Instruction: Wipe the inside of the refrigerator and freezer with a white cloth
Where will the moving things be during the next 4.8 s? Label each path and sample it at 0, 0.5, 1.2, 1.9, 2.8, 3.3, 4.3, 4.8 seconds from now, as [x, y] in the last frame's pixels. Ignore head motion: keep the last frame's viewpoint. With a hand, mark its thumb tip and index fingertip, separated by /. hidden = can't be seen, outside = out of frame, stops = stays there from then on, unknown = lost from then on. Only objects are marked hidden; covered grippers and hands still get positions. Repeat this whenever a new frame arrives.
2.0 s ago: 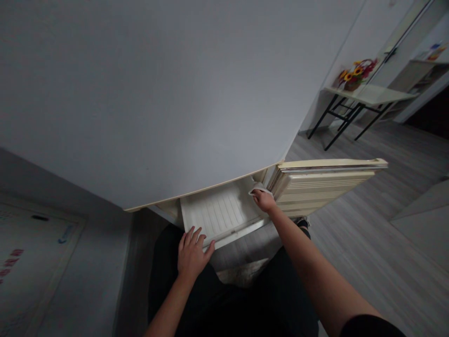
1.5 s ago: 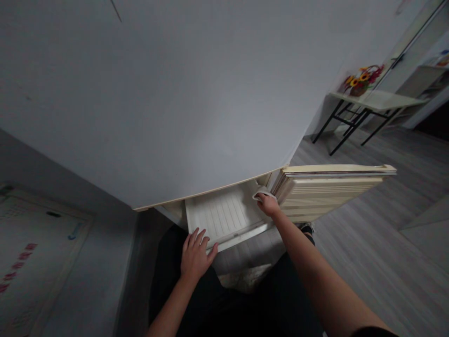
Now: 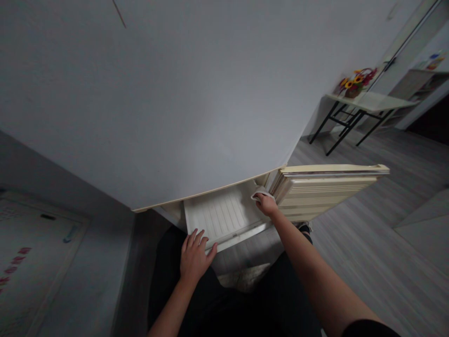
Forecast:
white cloth: [262, 193] [263, 193] [262, 193] [262, 192] [224, 227] [220, 235] [231, 244] [223, 251]
left hand: [214, 244]/[210, 241] [215, 244]/[209, 241] [215, 245]/[209, 242] [215, 245]/[210, 243] [217, 246]/[218, 234] [214, 236]/[216, 235] [238, 260]/[246, 244] [244, 280]/[250, 251]
right hand: [257, 202]/[254, 196] [257, 202]/[254, 197] [258, 202]/[254, 197] [258, 202]/[254, 197] [228, 242]/[222, 231] [216, 261]/[215, 242] [234, 246]/[225, 249] unknown

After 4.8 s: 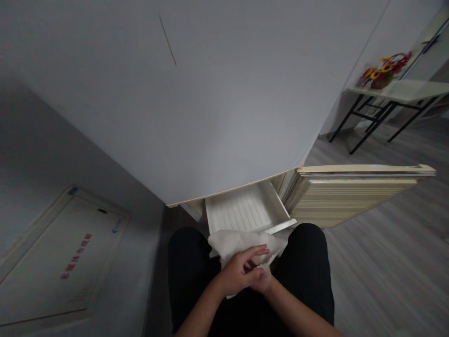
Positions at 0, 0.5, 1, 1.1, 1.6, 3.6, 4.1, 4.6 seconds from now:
white cloth: [242, 245] [248, 245] [254, 245] [242, 255] [259, 236] hidden [219, 228] [224, 227]
left hand: [262, 273]/[267, 247] [257, 272]/[263, 256] [220, 243]/[217, 229] [216, 241]/[214, 229] [220, 241]/[219, 230] [227, 242]/[223, 233] [226, 242]/[223, 235] [225, 242]/[221, 230]

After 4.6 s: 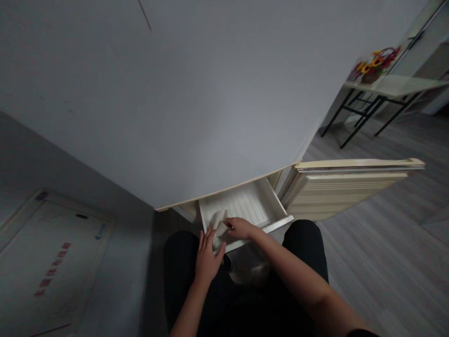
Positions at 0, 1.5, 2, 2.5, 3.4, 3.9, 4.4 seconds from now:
white cloth: [220, 227] hidden [289, 219] [282, 222] [267, 229] [265, 230] [263, 232]
left hand: [222, 243]/[217, 231] [238, 249]/[239, 235] [222, 253]/[221, 237] [229, 255]/[227, 238] [222, 258]/[214, 240] [219, 260]/[209, 239] [221, 257]/[212, 239]

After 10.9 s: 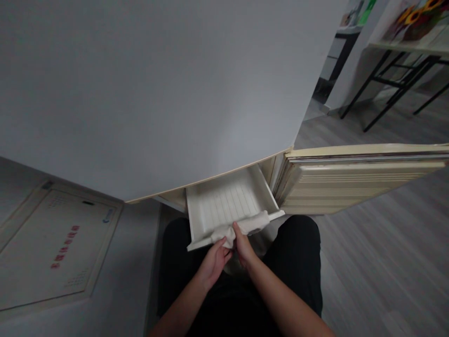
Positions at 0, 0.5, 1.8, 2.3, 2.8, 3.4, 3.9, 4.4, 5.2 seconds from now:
white cloth: hidden hidden [252, 191] [226, 192] [195, 193] [262, 199] [257, 195] [257, 199] [240, 205]
white ribbed freezer drawer: [230, 203] [229, 194] [223, 186] stops
white ribbed freezer drawer: hidden hidden [220, 205] [220, 205] [220, 205] [220, 205] [228, 200] [230, 216] [233, 215]
left hand: [225, 239]/[232, 235] [223, 217]/[220, 215] [224, 217]/[230, 215] [220, 233]/[223, 232] [233, 240]/[230, 235] [222, 190]/[226, 191] [223, 203]/[225, 204] [231, 236]/[233, 238] [229, 223]/[227, 221]

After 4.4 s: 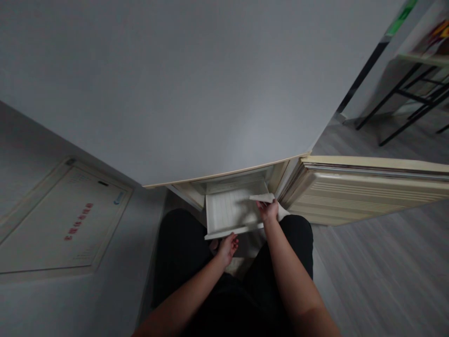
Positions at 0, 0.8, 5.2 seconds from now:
white cloth: [264, 199] [247, 203] hidden
left hand: [234, 232]/[235, 234] [233, 219]/[232, 217] [219, 226]/[206, 217]
right hand: [273, 199]/[268, 195] [238, 206]/[240, 210] unknown

